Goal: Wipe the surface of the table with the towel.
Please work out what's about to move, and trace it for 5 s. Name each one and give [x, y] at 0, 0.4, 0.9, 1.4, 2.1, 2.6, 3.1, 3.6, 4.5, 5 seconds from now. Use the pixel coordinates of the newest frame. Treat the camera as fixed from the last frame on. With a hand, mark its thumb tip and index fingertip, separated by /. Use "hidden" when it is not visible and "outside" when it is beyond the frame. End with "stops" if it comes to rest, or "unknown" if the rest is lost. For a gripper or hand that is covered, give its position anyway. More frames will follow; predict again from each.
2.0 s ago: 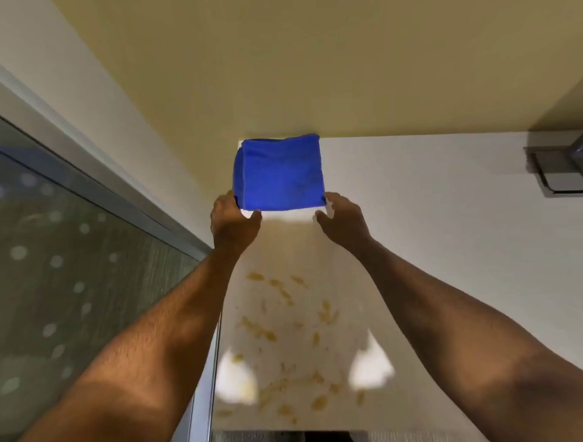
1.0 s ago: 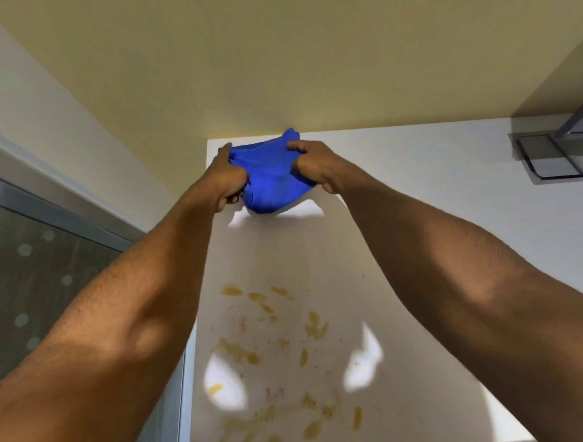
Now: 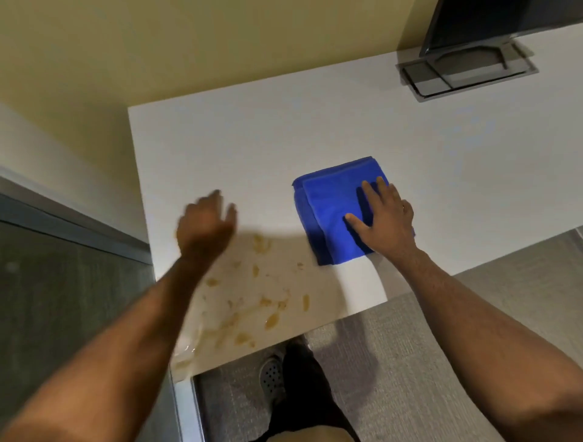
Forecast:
blue towel: [344, 210] [364, 200] [328, 231] [324, 239] [418, 219] [405, 256] [361, 229] [342, 235] [230, 252] [220, 220]
left hand: [229, 205]/[217, 192] [169, 189]/[164, 173] [169, 189]/[166, 172] [171, 189]/[166, 171] [168, 189]/[162, 172] [170, 187]/[163, 171] [168, 188]/[157, 170] [167, 188]/[158, 171] [164, 190]/[159, 169] [165, 188]/[164, 168]
right hand: [347, 216]/[365, 186] [337, 195]/[348, 171] [319, 227]/[317, 203] [312, 242]/[309, 219] [404, 210]/[410, 191] [391, 245]/[403, 223] [339, 218]/[350, 197] [329, 228]/[337, 207] [227, 257]/[227, 232] [199, 227]/[201, 200]

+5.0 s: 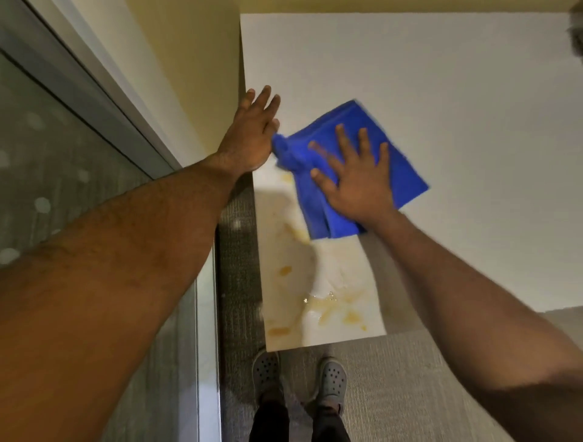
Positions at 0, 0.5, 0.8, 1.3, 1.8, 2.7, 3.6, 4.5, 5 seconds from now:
blue towel: [346, 170] [336, 165] [378, 200] [387, 222] [422, 272] [519, 244] [414, 297] [380, 218] [352, 243]
left hand: [273, 120]/[274, 96] [272, 119]/[273, 98] [272, 119]/[272, 98] [273, 117]/[272, 97] [297, 149]/[275, 121] [307, 192]/[278, 156] [293, 185]/[281, 160] [277, 166]/[278, 141] [278, 167]/[280, 143]
right hand: [314, 174]/[318, 143] [312, 175]/[307, 148] [356, 201]/[349, 173] [377, 222]/[370, 194] [400, 271]/[395, 239] [478, 229]/[494, 203] [391, 303]/[383, 266] [343, 214]/[348, 184] [325, 241]/[322, 209]

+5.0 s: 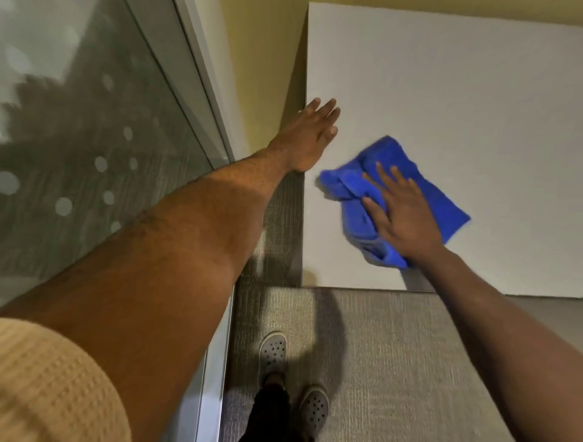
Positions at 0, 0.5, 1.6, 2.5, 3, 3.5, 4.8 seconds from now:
blue towel: [392, 202] [328, 179] [458, 233] [484, 272] [350, 265] [344, 258] [422, 176]
left hand: [330, 130]/[333, 112] [332, 95]/[331, 112] [336, 157]/[330, 130] [321, 189]/[320, 170] [333, 186]/[331, 158] [333, 188]/[334, 156] [340, 191]/[339, 159]
right hand: [366, 197]/[367, 170] [297, 177]/[299, 160] [439, 231]/[435, 200] [462, 266]/[485, 261] [329, 268]/[364, 255] [322, 259]/[359, 251] [384, 159]/[414, 136]

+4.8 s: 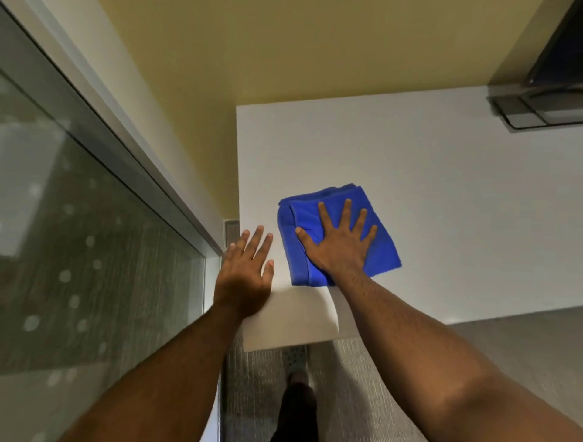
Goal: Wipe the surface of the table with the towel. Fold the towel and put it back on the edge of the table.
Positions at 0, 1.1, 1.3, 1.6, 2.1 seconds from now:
blue towel: [336, 236] [332, 210] [333, 210] [338, 205] [304, 126]
left hand: [270, 261]/[267, 233] [314, 213]/[287, 220] [315, 215]/[297, 219] [304, 213]/[304, 187] [257, 130]/[274, 105]
right hand: [301, 229]/[326, 203] [369, 203]/[381, 205] [362, 206]/[367, 204] [374, 196]/[359, 174] [341, 125]/[329, 100]

